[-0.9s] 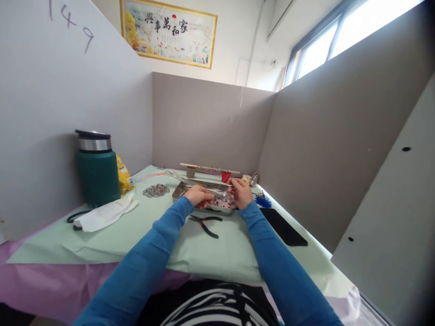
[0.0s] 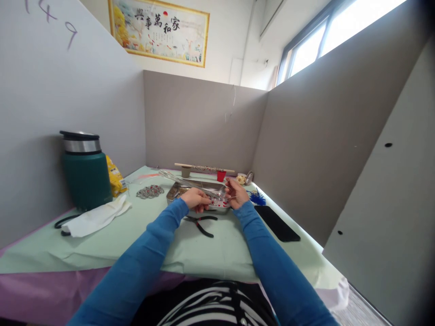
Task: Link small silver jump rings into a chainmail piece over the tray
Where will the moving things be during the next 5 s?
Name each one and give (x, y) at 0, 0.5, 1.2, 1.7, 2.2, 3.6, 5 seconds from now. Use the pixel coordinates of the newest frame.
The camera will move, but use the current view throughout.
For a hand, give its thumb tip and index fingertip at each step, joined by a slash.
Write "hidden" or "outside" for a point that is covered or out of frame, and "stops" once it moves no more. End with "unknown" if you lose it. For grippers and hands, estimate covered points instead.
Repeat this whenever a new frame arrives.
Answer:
small silver chainmail piece: (226, 181) (226, 180) (228, 181) (226, 180) (226, 181) (212, 190) (213, 190)
left hand: (214, 202)/(208, 207) (215, 202)/(208, 207) (215, 202)/(208, 207) (215, 202)/(208, 207) (216, 203)/(208, 208) (213, 191)/(212, 192) (216, 194)/(214, 199)
right hand: (230, 179)/(228, 179) (229, 180)/(228, 179) (231, 179)/(229, 179) (230, 179)/(229, 180) (230, 179)/(229, 180) (213, 187)/(213, 189) (220, 192)/(212, 185)

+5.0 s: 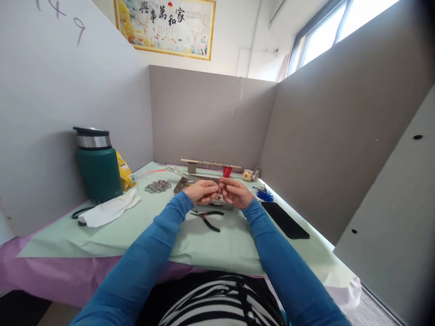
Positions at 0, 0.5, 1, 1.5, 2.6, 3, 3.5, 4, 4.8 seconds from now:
left hand: (223, 190)/(220, 194) (227, 196)/(220, 202) (223, 185)/(221, 191) (214, 181)/(214, 185) (219, 186)/(218, 190) (220, 188)/(220, 191) (223, 193)/(218, 198) (221, 186)/(219, 192) (222, 188)/(219, 194)
right hand: (226, 187)/(218, 180) (224, 181)/(223, 184) (227, 177)/(226, 181) (218, 184)/(216, 183) (220, 184)/(220, 185) stops

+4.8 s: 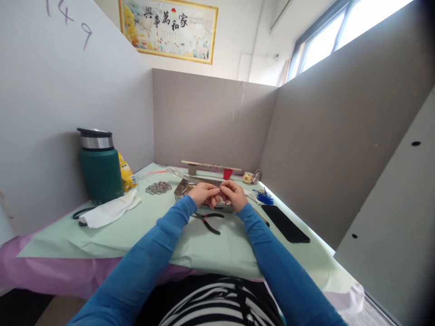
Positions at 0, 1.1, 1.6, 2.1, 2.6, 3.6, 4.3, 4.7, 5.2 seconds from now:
left hand: (223, 190)/(220, 197) (222, 191)/(220, 195) (227, 195)/(223, 199) (218, 183)/(219, 188) (220, 185)/(221, 184) (222, 190)/(219, 192) (218, 182)/(216, 184) stops

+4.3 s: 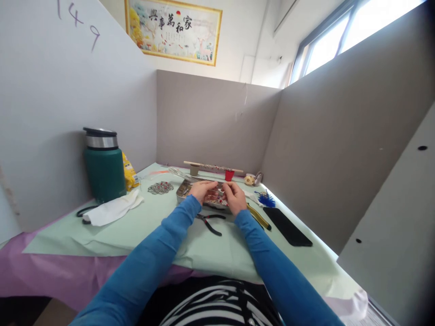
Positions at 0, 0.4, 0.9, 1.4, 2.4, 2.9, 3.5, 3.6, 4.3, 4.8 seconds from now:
left hand: (220, 183)/(218, 185) (220, 182)/(219, 187) (221, 184)/(219, 185) (222, 187)/(218, 188) (219, 190)/(218, 190) (224, 191)/(222, 193) (219, 185)/(217, 188) (219, 186)/(217, 188) (220, 185)/(220, 187) (216, 190)/(218, 193)

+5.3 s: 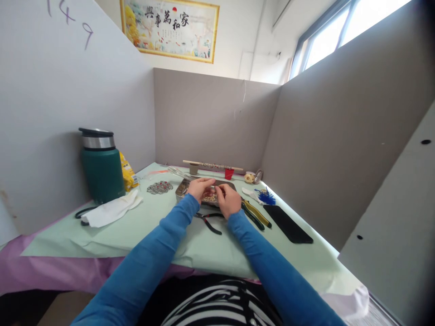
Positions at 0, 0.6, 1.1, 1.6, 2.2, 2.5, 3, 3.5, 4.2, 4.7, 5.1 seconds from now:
small silver chainmail piece: (214, 187) (218, 186) (221, 185) (221, 186) (216, 187) (218, 185) (209, 179) (210, 180) (224, 189) stops
left hand: (216, 180)/(215, 181) (220, 182)/(219, 185) (222, 184)/(222, 185) (223, 185)/(221, 187) (217, 180)/(218, 183) (220, 182)/(220, 183) (207, 178)/(209, 178) (210, 179)/(211, 179) (226, 190)/(225, 191) stops
right hand: (217, 187)/(216, 189) (220, 184)/(220, 191) (221, 184)/(221, 191) (224, 184)/(224, 186) (219, 187)/(218, 193) (219, 187)/(219, 194) (204, 223)/(206, 216) (211, 210)/(212, 209) (227, 188)/(225, 188) stops

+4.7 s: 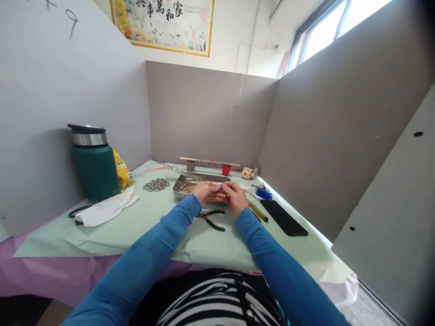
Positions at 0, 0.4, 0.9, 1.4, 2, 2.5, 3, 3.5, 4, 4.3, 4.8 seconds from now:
small silver chainmail piece: (221, 187) (221, 186) (220, 186) (217, 184) (218, 184) (222, 186) (222, 185) (217, 185) (212, 183) (217, 184) (223, 187)
left hand: (221, 189)/(222, 189) (224, 189)/(223, 190) (220, 186)/(220, 188) (217, 181)/(218, 183) (219, 182)/(218, 184) (218, 183)/(221, 185) (219, 184)/(221, 183) (217, 183)/(217, 184) (214, 187)/(216, 190) (216, 180)/(217, 181) (222, 188)/(222, 188)
right hand: (223, 185)/(224, 186) (223, 183)/(223, 186) (223, 183)/(223, 189) (218, 186)/(217, 192) (220, 185)/(219, 189) (226, 182)/(225, 185) (225, 183)/(224, 185) (221, 184)/(220, 189) (215, 183)/(211, 185) (221, 182)/(218, 185) (225, 179)/(224, 183)

